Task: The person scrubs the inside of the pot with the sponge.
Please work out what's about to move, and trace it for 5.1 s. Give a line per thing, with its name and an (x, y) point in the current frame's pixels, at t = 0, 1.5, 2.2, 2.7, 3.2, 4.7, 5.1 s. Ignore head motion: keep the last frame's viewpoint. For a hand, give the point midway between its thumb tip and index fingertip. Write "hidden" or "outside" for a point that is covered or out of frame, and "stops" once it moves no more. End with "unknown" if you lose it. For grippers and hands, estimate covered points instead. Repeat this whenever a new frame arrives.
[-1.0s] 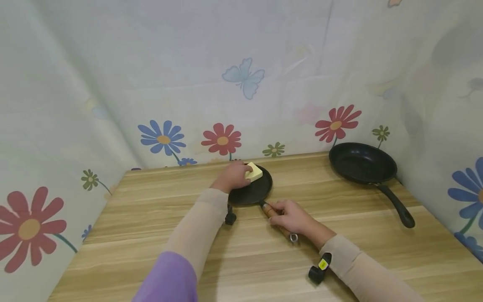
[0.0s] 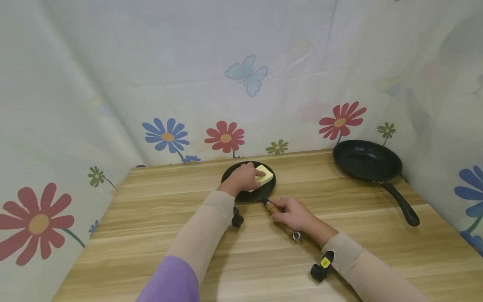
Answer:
yellow sponge: (263, 176) (252, 188) (243, 182) (243, 176) (247, 172) (260, 179) (252, 172)
left hand: (257, 178) (246, 191) (238, 185) (238, 177) (240, 173) (254, 183) (247, 174)

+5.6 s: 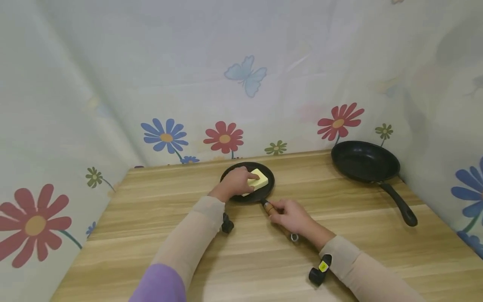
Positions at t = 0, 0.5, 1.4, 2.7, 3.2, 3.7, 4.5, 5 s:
yellow sponge: (257, 180) (261, 180) (203, 176) (145, 195) stops
flat black pan with wooden handle: (248, 183) (249, 182) (264, 177) (300, 173) stops
left hand: (251, 183) (255, 183) (199, 178) (144, 195) stops
right hand: (263, 208) (264, 207) (276, 203) (308, 200) (311, 200) (343, 174) (383, 196) (377, 193)

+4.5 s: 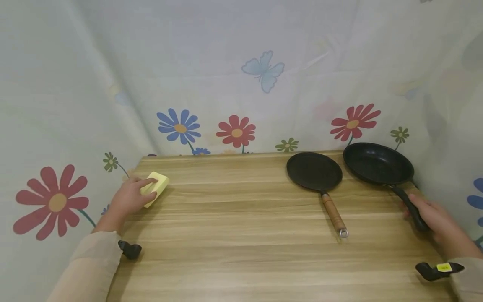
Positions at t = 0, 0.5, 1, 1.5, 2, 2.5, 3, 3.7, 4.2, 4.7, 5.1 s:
yellow sponge: (155, 186) (158, 186) (158, 188) (160, 188) (165, 185) (171, 183) (176, 182) (185, 175) (206, 162) (230, 157) (242, 157)
deep black frying pan with black handle: (378, 164) (378, 164) (376, 159) (363, 146) (330, 145) (297, 150) (268, 157) (247, 167) (242, 173) stops
left hand: (154, 186) (157, 184) (157, 186) (159, 186) (163, 184) (170, 182) (174, 181) (183, 174) (203, 164) (227, 157) (237, 157)
right hand: (395, 199) (389, 196) (387, 192) (376, 186) (347, 187) (316, 189) (288, 192) (266, 201) (261, 205) stops

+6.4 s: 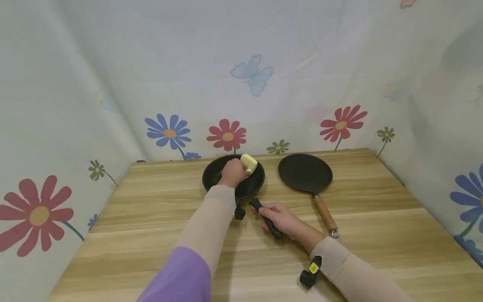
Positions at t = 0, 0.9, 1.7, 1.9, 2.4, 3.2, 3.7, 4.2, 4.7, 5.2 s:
yellow sponge: (248, 164) (252, 167) (255, 178) (255, 179) (256, 180) (254, 184) (248, 189) (239, 191) (230, 192) (225, 191)
left hand: (243, 174) (247, 175) (250, 183) (250, 184) (253, 181) (251, 185) (245, 189) (236, 192) (227, 193) (219, 192)

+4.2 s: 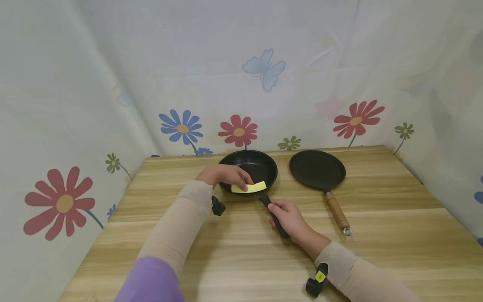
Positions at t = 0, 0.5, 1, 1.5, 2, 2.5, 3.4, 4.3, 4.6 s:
yellow sponge: (249, 186) (240, 187) (235, 186) (232, 185) (229, 179) (229, 173) (232, 165) (237, 162) (241, 161)
left hand: (246, 187) (237, 188) (229, 188) (225, 185) (222, 179) (221, 174) (225, 165) (229, 160) (234, 160)

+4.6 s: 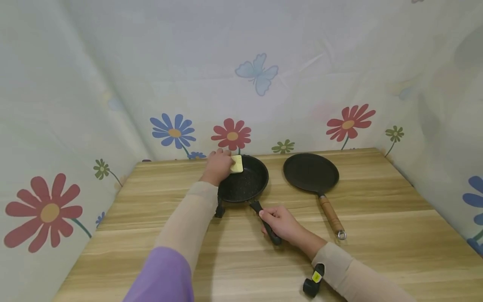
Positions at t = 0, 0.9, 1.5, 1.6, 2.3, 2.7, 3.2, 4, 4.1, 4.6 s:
yellow sponge: (235, 164) (252, 174) (252, 183) (251, 184) (239, 190) (232, 189) (230, 189) (247, 190) (247, 190) (253, 186)
left hand: (228, 164) (246, 176) (246, 185) (245, 187) (233, 194) (224, 191) (223, 192) (240, 194) (241, 193) (246, 187)

